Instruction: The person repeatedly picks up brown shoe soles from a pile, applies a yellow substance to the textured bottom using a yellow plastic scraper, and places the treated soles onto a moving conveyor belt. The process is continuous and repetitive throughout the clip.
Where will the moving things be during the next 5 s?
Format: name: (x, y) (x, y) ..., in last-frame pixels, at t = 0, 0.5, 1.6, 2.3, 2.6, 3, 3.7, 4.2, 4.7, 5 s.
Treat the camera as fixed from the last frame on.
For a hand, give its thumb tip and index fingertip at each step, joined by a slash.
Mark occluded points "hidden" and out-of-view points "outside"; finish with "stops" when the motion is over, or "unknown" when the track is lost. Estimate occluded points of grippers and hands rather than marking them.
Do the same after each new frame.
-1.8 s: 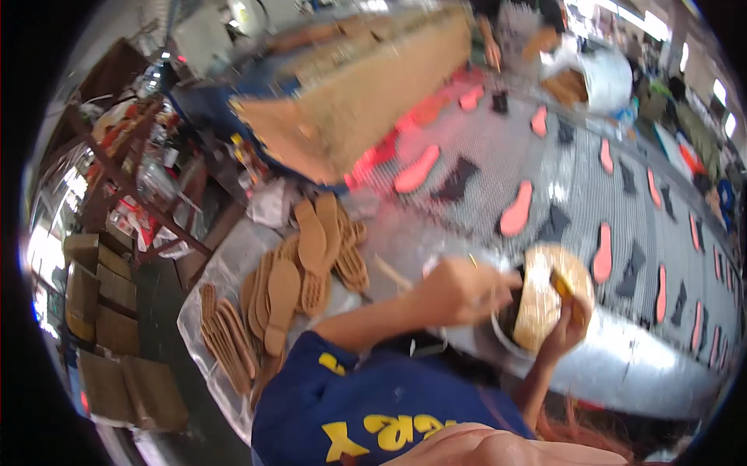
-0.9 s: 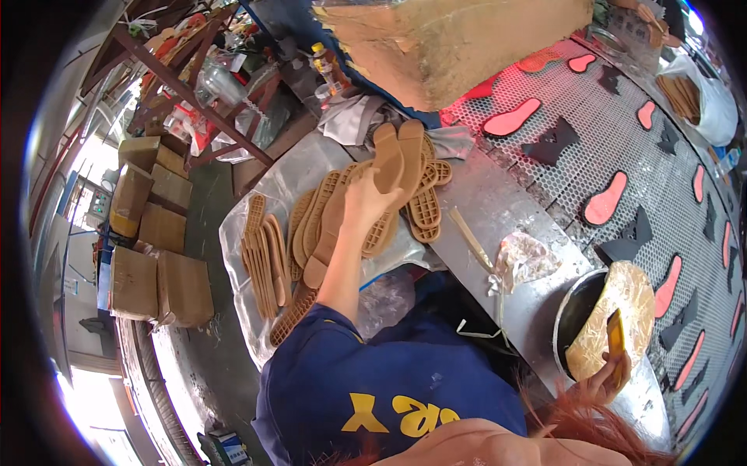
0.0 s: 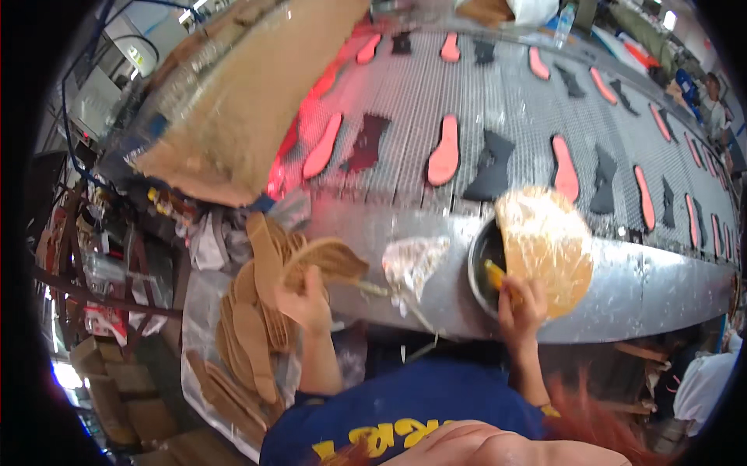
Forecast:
yellow plastic glue brush: (502, 281) (501, 279) (514, 288) (508, 265) (503, 267) (483, 284) (444, 332) (448, 340) (462, 339) (487, 318)
brown rubber shoe sole: (320, 263) (314, 226) (437, 292) (473, 304) (471, 308) (462, 307) (447, 283) (445, 292) (446, 305) (445, 303)
left hand: (310, 265)/(300, 262) (344, 256)/(338, 236) (391, 308)/(418, 279) (411, 322)/(443, 296) (419, 329)/(447, 300) (411, 323)/(445, 303) (390, 281)/(431, 273) (392, 276)/(440, 270) (413, 291)/(449, 280) (419, 297)/(442, 269)
right hand: (507, 287)/(509, 281) (507, 286)/(508, 279) (524, 287)/(523, 279) (510, 292)/(515, 272) (503, 291)/(510, 274) (489, 304)/(493, 288) (447, 358)/(452, 334) (465, 360)/(460, 344) (490, 338)/(477, 342) (517, 316)/(507, 319)

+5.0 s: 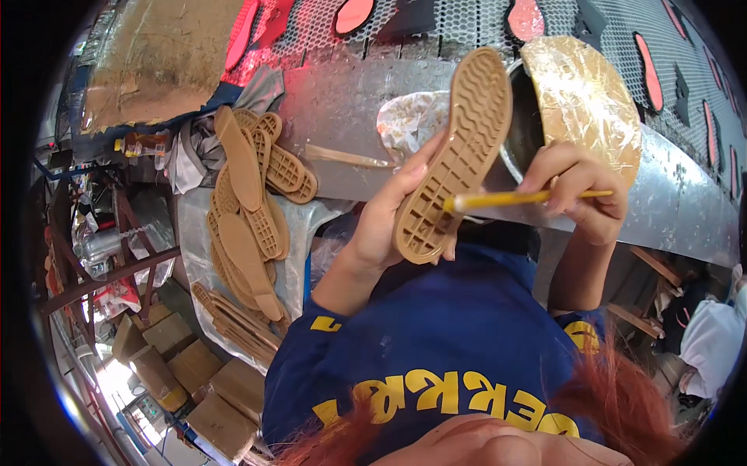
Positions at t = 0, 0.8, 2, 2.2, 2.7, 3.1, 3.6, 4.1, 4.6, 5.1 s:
yellow plastic glue brush: (523, 198) (551, 156) (414, 220) (386, 221) (388, 240) (409, 243) (430, 250) (450, 279) (487, 275) (577, 184)
brown rubber shoe sole: (456, 157) (353, 198) (386, 201) (364, 183) (372, 168) (386, 172) (435, 189) (461, 187) (475, 185) (429, 126)
left hand: (418, 166)/(451, 126) (408, 192)/(346, 137) (405, 176)/(387, 122) (405, 154)/(381, 105) (432, 158)/(412, 103) (435, 164)/(412, 106) (502, 184)/(493, 114) (500, 171)/(498, 120) (477, 161)/(518, 147) (486, 177)/(476, 116)
right hand: (567, 198)/(553, 202) (577, 164)/(571, 152) (414, 291)/(428, 235) (389, 272)/(409, 223) (380, 305)/(398, 254) (397, 307)/(419, 257) (430, 328)/(446, 267) (466, 360)/(473, 294) (525, 331)/(519, 290) (569, 206)/(601, 202)

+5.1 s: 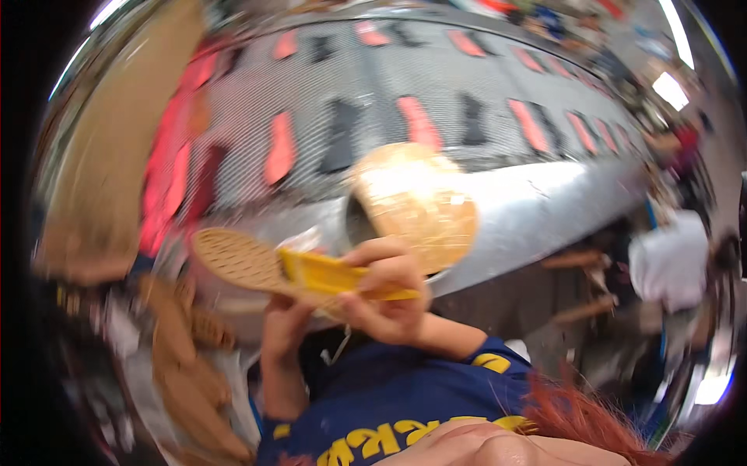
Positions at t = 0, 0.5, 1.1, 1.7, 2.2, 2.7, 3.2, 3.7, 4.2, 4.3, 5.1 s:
yellow plastic glue brush: (338, 276) (342, 272) (394, 249) (409, 274) (385, 313) (370, 285) (482, 246) (514, 235) (507, 226) (506, 227) (511, 222)
brown rubber shoe sole: (266, 270) (297, 286) (323, 301) (342, 304) (336, 293) (328, 293) (315, 172) (241, 111) stops
round metal glue bowl: (406, 224) (406, 224) (406, 224) (406, 224) (406, 224) (406, 224) (406, 224) (406, 224) (440, 222) (440, 222) (443, 229)
tape-wrapped cardboard lid: (417, 205) (417, 205) (417, 205) (417, 205) (417, 205) (417, 205) (417, 205) (417, 205) (450, 202) stops
left hand: (309, 294)/(295, 251) (263, 304)/(311, 279) (288, 327)/(350, 297) (314, 334)/(373, 299) (313, 276)/(362, 269) (307, 281)/(350, 261) (284, 150)/(345, 130) (306, 229)/(316, 223) (378, 244)/(352, 214) (383, 245)/(357, 214) (382, 220)/(358, 185)
right hand: (346, 293)/(360, 279) (336, 279)/(330, 263) (376, 258)/(367, 241) (401, 268)/(387, 260) (375, 314)/(359, 305) (365, 292)/(353, 290) (470, 251)/(489, 238) (509, 232)/(518, 224) (510, 226)/(514, 211) (509, 225)/(513, 210) (515, 218)/(514, 206)

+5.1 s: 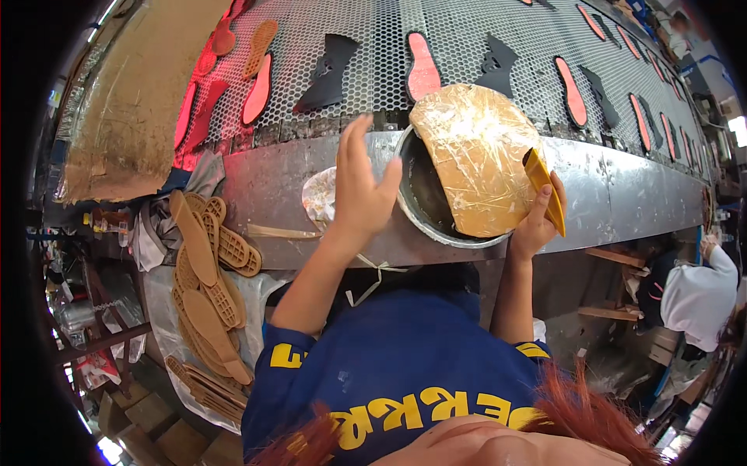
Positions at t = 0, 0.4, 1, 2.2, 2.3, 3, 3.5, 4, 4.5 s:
yellow plastic glue brush: (545, 191) (542, 177) (550, 174) (557, 168) (559, 168) (558, 170) (585, 182) (526, 191) (505, 211)
brown rubber shoe sole: (194, 238) (194, 238) (194, 238) (194, 238) (194, 238) (194, 238) (209, 230) (208, 242) (290, 170)
round metal glue bowl: (462, 182) (486, 186) stops
tape-wrapped cardboard lid: (480, 158) (478, 154) (484, 156) (486, 151) (487, 150) (491, 162) (506, 163) stops
left hand: (396, 161)/(373, 120) (438, 106)/(434, 93) (439, 142)/(434, 96) (455, 135)/(423, 103) (460, 132)/(425, 99) (440, 125)/(431, 98) (253, 241)/(209, 237) (177, 266)/(166, 270) (294, 204)/(281, 203)
right hand: (549, 187)/(552, 173) (543, 174)/(543, 163) (552, 169)/(548, 158) (564, 163)/(560, 152) (564, 163)/(560, 153) (563, 164)/(558, 153) (585, 178)/(588, 169) (526, 194)/(530, 180) (498, 206)/(498, 195)

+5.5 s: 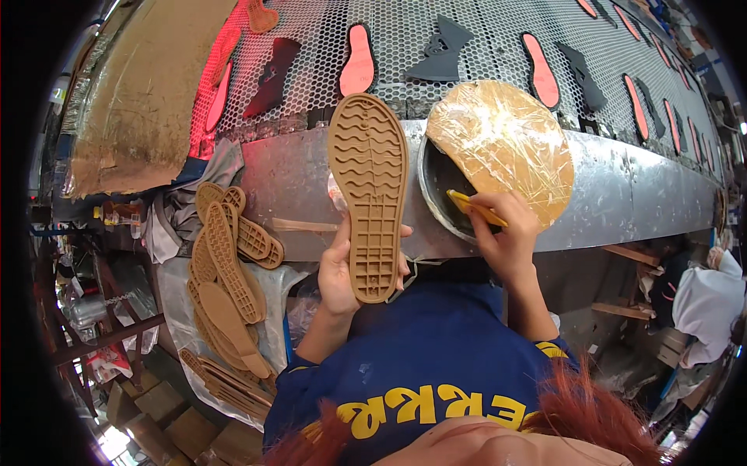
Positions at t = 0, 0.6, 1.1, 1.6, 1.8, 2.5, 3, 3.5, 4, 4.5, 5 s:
yellow plastic glue brush: (476, 209) (484, 203) (513, 169) (489, 172) (489, 174) (490, 237) (482, 286) (489, 293) (485, 276) (516, 219) (484, 211)
brown rubber shoe sole: (370, 198) (386, 202) (404, 207) (436, 220) (440, 223) (460, 221) (467, 201) (465, 209) (461, 220) (446, 213) (348, 238)
left hand: (343, 234)/(375, 199) (353, 244)/(387, 200) (348, 226)/(404, 205) (365, 243)/(433, 220) (371, 252)/(439, 227) (376, 240)/(445, 215) (392, 194)/(461, 174) (392, 188)/(462, 177) (387, 192)/(458, 193) (387, 198)/(444, 189) (371, 237)/(328, 188)
right hand: (476, 209)/(478, 203) (485, 198)/(485, 189) (544, 183)/(532, 169) (479, 199)/(497, 172) (474, 203)/(494, 176) (485, 274)/(496, 242) (475, 325)/(486, 292) (508, 325)/(498, 297) (512, 276)/(501, 281) (546, 212)/(539, 214) (491, 213)/(490, 207)

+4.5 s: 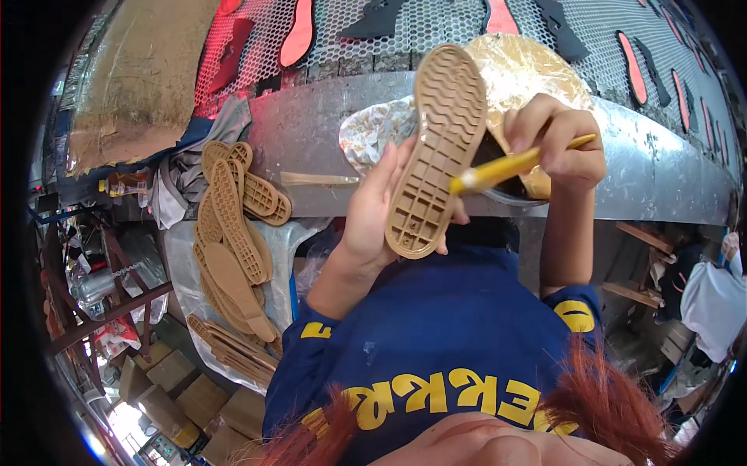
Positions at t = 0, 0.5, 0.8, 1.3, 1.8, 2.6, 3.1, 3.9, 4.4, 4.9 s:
yellow plastic glue brush: (518, 163) (490, 161) (499, 164) (476, 161) (427, 185) (354, 250) (360, 261) (419, 90) (451, 106) (414, 208)
brown rubber shoe sole: (438, 151) (332, 182) (334, 197) (345, 204) (363, 208) (382, 192) (382, 186) (366, 182) (380, 181) (383, 166)
left hand: (380, 140)/(444, 135) (365, 183)/(321, 134) (387, 184)/(329, 144) (402, 190)/(346, 150) (408, 195)/(359, 139) (388, 170)/(395, 125) (358, 158)/(400, 133) (311, 174)/(401, 141) (333, 145)/(413, 124) (338, 127)/(397, 98)
right hand: (553, 157)/(544, 159) (498, 165)/(496, 157) (509, 166)/(512, 159) (496, 198)/(492, 169) (418, 236)/(431, 194) (373, 326)/(364, 272) (398, 338)/(397, 282) (454, 140)/(444, 121) (471, 131)/(462, 119) (449, 216)/(438, 215)

